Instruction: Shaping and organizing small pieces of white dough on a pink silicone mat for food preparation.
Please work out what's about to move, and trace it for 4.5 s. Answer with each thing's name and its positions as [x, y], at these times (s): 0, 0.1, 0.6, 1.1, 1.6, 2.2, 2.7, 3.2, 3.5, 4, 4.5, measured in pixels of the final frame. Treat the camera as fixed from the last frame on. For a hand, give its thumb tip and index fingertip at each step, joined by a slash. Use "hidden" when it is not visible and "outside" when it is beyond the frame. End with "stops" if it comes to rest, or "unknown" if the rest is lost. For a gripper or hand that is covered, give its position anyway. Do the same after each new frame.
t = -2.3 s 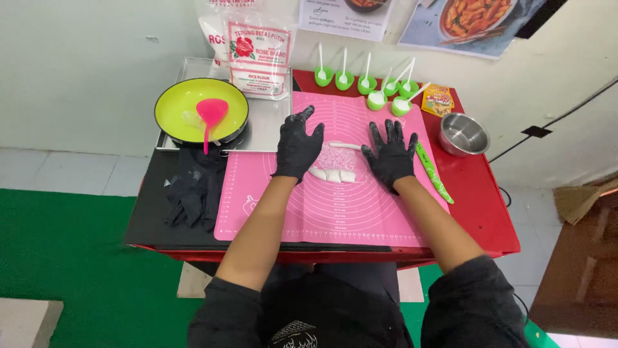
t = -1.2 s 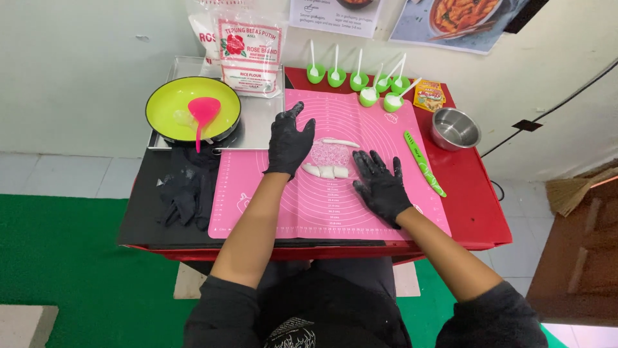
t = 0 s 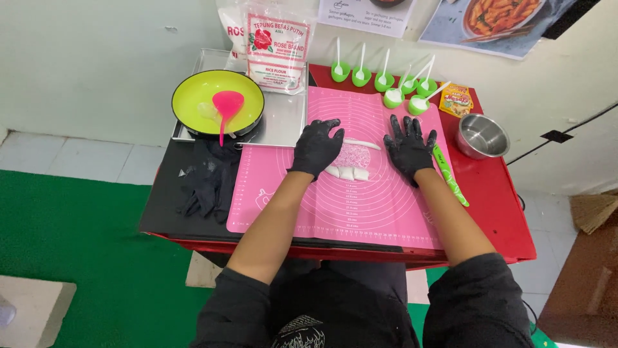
right hand: [384, 137]/[391, 118] [384, 139]/[389, 119] [381, 153]/[382, 131] [419, 143]/[415, 122] [382, 146]/[396, 123] [382, 142]/[393, 123] [413, 143]/[413, 126] [377, 140]/[390, 117] [378, 135]/[389, 117] [370, 157]/[374, 133] [414, 145]/[412, 123]

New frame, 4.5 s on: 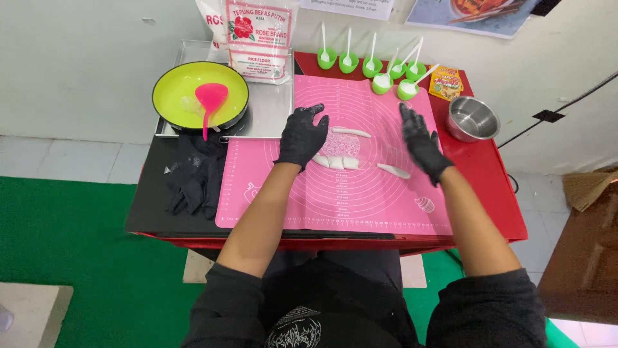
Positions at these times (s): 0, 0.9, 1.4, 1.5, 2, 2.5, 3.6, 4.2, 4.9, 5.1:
small white dough roll: [393, 170] [393, 170] [393, 170] [393, 170] [384, 164] [382, 164] hidden hidden hidden hidden
right hand: [403, 130]/[401, 108] [370, 134]/[375, 107] [398, 150]/[395, 129] [408, 144]/[407, 124] [373, 135]/[380, 107] [373, 140]/[376, 112] [364, 135]/[377, 110] [360, 135]/[372, 105] [360, 160]/[371, 128] [365, 141]/[377, 112]

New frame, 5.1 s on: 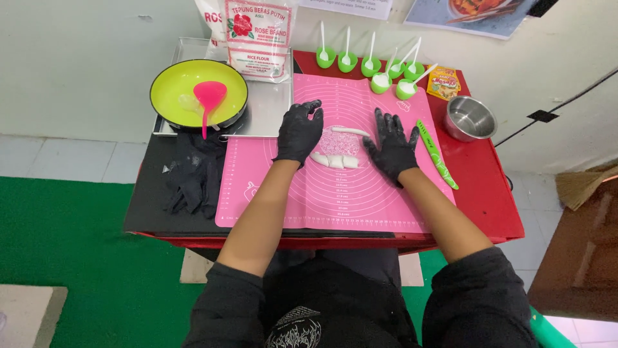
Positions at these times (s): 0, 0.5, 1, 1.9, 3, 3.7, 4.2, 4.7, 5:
small white dough roll: hidden [385, 166] [383, 161] [380, 153] hidden hidden [385, 154] [383, 157] [387, 163]
right hand: [363, 139]/[375, 110] [370, 133]/[373, 110] [371, 154]/[377, 131] [374, 123]/[381, 105] [368, 156]/[372, 131] [375, 155]/[378, 130] [380, 119]/[383, 101] [373, 145]/[377, 113] [371, 154]/[371, 129]

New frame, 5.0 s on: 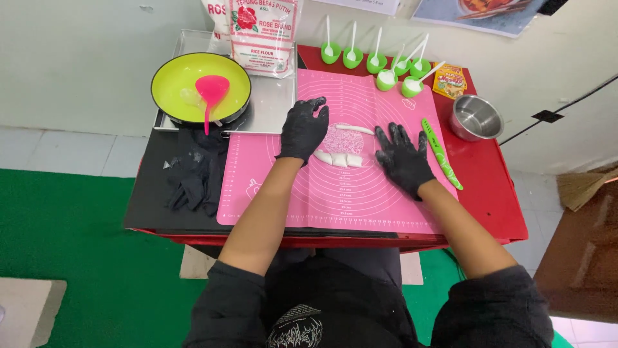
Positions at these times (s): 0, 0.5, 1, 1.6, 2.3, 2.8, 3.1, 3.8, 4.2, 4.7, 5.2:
small white dough roll: [391, 162] [400, 175] [383, 168] [400, 161] [394, 164] [393, 166] [398, 158] [396, 161] [384, 173] [387, 170] [399, 156]
right hand: [375, 153]/[375, 128] [417, 147]/[408, 121] [376, 154]/[381, 126] [415, 106]/[412, 87] [395, 140]/[396, 120] [394, 143]/[394, 122] [398, 123]/[402, 107] [395, 131]/[400, 115] [386, 166]/[391, 140] [389, 149]/[393, 129] [406, 109]/[411, 94]

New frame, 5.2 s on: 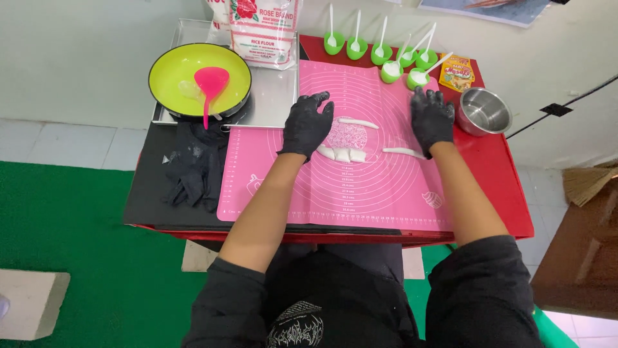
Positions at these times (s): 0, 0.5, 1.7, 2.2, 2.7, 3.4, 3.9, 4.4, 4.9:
small white dough roll: [404, 151] [390, 149] hidden [405, 147] [388, 149] [405, 169] [385, 154] [405, 151] [406, 152]
right hand: [412, 102]/[417, 86] [392, 121]/[390, 101] [380, 139]/[381, 110] [407, 108]/[407, 90] [389, 136]/[387, 110] [429, 134]/[421, 118] [379, 135]/[382, 107] [412, 108]/[411, 86] [405, 164]/[406, 145]

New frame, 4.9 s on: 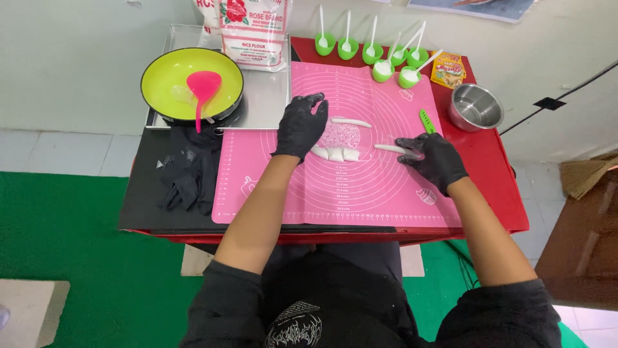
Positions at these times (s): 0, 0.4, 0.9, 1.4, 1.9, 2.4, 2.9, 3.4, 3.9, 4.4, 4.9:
small white dough roll: [398, 150] [393, 148] [393, 146] [390, 144] [392, 146] [394, 140] [413, 138] [400, 141] stops
left hand: [326, 102]/[322, 96] [326, 103]/[322, 96] [326, 103]/[323, 95] [326, 105]/[323, 96] [327, 105]/[324, 96] [327, 105]/[325, 96] [327, 105]/[324, 96] [325, 106]/[323, 96] [358, 126]/[355, 117] [390, 137]/[390, 128] [386, 143]/[383, 140]
right hand: [398, 162]/[398, 143] [388, 153]/[390, 142] [394, 149]/[392, 139] [380, 149]/[380, 139] [384, 155]/[383, 139] [390, 145]/[392, 136] [411, 135]/[409, 121] [404, 142]/[401, 123] [408, 159]/[409, 143] [405, 152]/[406, 141] [406, 145]/[407, 136]

